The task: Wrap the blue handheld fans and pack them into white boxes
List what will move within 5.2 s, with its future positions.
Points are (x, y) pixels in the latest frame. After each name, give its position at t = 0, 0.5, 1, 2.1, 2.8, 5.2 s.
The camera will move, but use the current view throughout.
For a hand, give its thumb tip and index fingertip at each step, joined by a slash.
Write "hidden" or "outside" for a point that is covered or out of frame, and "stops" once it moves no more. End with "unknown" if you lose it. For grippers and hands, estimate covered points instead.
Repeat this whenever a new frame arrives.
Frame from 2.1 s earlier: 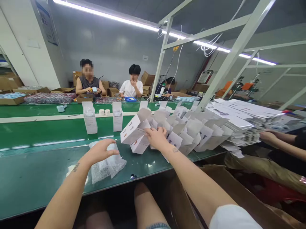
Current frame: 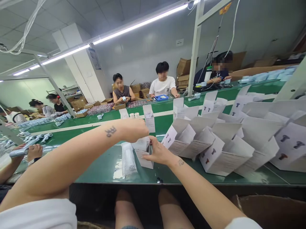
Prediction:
white product box: (145, 156) (146, 157) (147, 157) (109, 123) (116, 124) (116, 124)
white product box: (175, 139) (175, 139) (175, 139) (159, 140) (163, 141) (148, 153)
bubble-wrapped blue fan: (142, 144) (150, 135) (146, 136) (108, 122) (111, 121) hidden
bubble-wrapped blue fan: (128, 160) (128, 160) (128, 160) (128, 160) (128, 160) (147, 143)
left hand: (135, 136)/(136, 140) (145, 138)/(144, 126) (143, 151)/(140, 136) (112, 126)/(109, 119) (121, 147)/(127, 135) (145, 159)/(134, 133)
right hand: (146, 156)/(148, 140) (144, 140)/(144, 135) (145, 143)/(147, 137) (168, 147)/(159, 143) (171, 146)/(172, 148) (148, 155)/(146, 139)

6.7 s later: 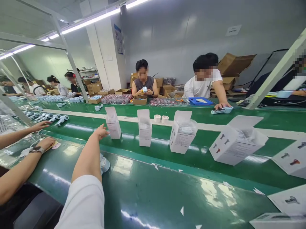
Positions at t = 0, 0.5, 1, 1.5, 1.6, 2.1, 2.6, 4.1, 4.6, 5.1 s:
blue handheld fan: hidden (98, 172) outside outside outside outside outside outside (174, 206) (200, 193)
blue handheld fan: hidden (86, 172) (86, 172) (86, 172) (86, 172) (86, 172) (86, 172) (86, 172) (86, 172) (78, 217)
bubble wrap bag: hidden hidden hidden hidden outside outside outside outside (174, 207) (200, 195)

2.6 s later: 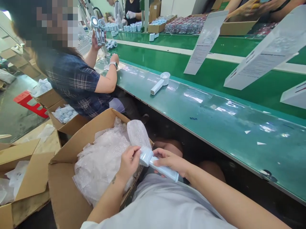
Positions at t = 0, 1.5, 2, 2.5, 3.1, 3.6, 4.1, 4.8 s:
blue handheld fan: (157, 163) (158, 163) (227, 136) (282, 136) stops
blue handheld fan: (160, 83) (160, 83) (160, 83) (161, 101) (162, 156) (164, 163) (182, 159) (188, 166)
bubble wrap bag: (138, 135) (157, 160) (228, 136) (282, 137) stops
bubble wrap bag: hidden hidden hidden hidden hidden (137, 150) (145, 143) (162, 133)
left hand: (138, 151)/(140, 149) (144, 147)/(142, 147) (172, 89)/(169, 91) (158, 109)/(159, 118) (125, 147)/(123, 147) (135, 151)/(135, 143) (129, 138)/(126, 133) (166, 138)/(167, 139)
right hand: (153, 162)/(152, 156) (166, 148)/(170, 152) (216, 130)/(214, 122) unknown

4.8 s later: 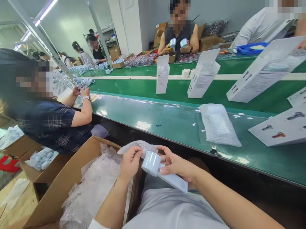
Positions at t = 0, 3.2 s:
blue handheld fan: (162, 170) (201, 167)
bubble wrap bag: (136, 148) (210, 169)
left hand: (140, 151)/(142, 151) (209, 174)/(190, 145)
right hand: (161, 173)/(155, 148) (227, 165)/(220, 163)

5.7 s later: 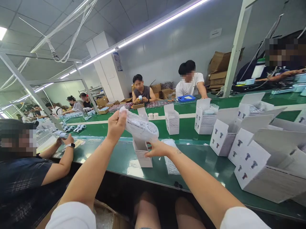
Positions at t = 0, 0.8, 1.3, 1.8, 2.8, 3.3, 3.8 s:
white product box: (143, 153) (144, 156) (132, 135) (127, 122) stops
white product box: (224, 135) (224, 135) (219, 131) (213, 131) (185, 139) (172, 150) (171, 150)
blue handheld fan: (171, 160) (171, 160) (171, 160) (171, 160) (161, 149) (167, 129) (172, 138)
blue handheld fan: (140, 127) (145, 138) hidden hidden hidden hidden hidden
bubble wrap bag: (171, 161) (171, 161) (171, 161) (171, 161) (161, 149) (167, 129) (173, 138)
bubble wrap bag: (140, 127) (145, 138) hidden hidden hidden hidden hidden
left hand: (126, 114)/(123, 124) (146, 141)/(143, 138) (130, 138)/(129, 139) (126, 124)/(127, 124) (156, 155)/(159, 155) (153, 124)/(154, 122) (167, 136)/(172, 136)
right hand: (146, 157)/(141, 138) (147, 156)/(145, 135) (218, 127)/(219, 119) (218, 127)/(219, 127) (196, 143)/(184, 125) (172, 150)/(174, 135) (174, 148)/(176, 133)

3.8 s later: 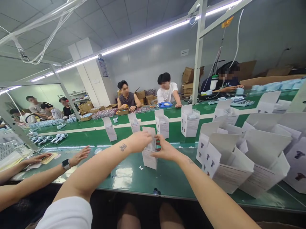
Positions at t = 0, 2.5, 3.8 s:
white product box: (150, 156) (106, 127) (106, 127)
blue handheld fan: hidden (96, 219) outside
left hand: (145, 142)/(149, 142) outside outside
right hand: (151, 154)/(153, 138) (91, 219)/(94, 212) outside

